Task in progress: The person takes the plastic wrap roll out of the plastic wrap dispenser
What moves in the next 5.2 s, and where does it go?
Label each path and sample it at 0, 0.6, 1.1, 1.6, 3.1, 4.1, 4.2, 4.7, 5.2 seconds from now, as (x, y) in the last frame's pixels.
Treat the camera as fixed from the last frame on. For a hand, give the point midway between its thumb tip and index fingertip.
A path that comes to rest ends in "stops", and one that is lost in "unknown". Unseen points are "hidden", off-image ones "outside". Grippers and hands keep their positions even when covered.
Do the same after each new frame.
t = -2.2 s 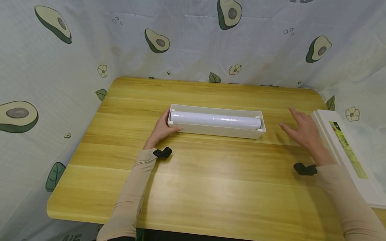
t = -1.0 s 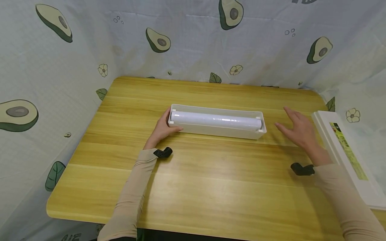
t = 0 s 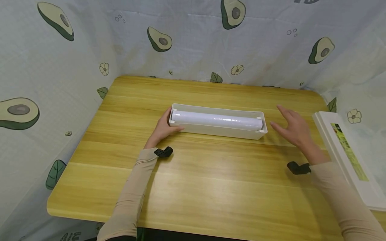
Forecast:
right hand: (282, 114) (277, 113) (275, 113) (271, 113) (255, 116) (247, 118) (246, 118) (241, 119) (237, 120)

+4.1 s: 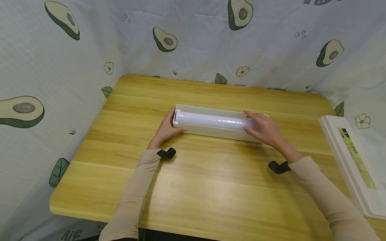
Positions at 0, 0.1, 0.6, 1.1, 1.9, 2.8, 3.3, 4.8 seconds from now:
plastic wrap roll: (221, 122) (221, 122) (220, 122) (219, 122) (219, 122) (222, 116) (228, 115) (245, 116)
right hand: (252, 120) (251, 120) (246, 121) (242, 122) (241, 123) (247, 120) (253, 119) (272, 124)

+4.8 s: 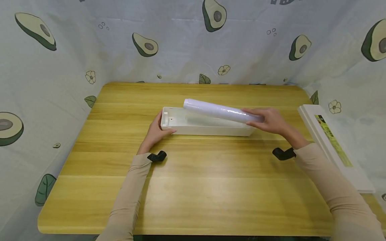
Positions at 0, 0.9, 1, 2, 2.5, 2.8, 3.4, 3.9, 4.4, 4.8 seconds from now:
plastic wrap roll: (228, 112) (237, 110) (238, 110) (252, 110) (258, 112) (263, 112) (269, 114) (274, 115) (280, 115) (284, 118)
right hand: (253, 117) (264, 116) (265, 116) (279, 119) (284, 121) (290, 122) (294, 123) (298, 125) (305, 127) (309, 130)

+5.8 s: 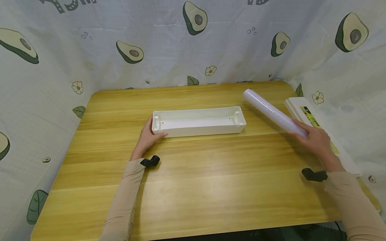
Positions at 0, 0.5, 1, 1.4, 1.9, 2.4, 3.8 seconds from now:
plastic wrap roll: (278, 115) (281, 116) (284, 117) (287, 117) stops
right hand: (302, 126) (305, 126) (307, 127) (308, 127) (310, 128) (311, 129) (307, 130)

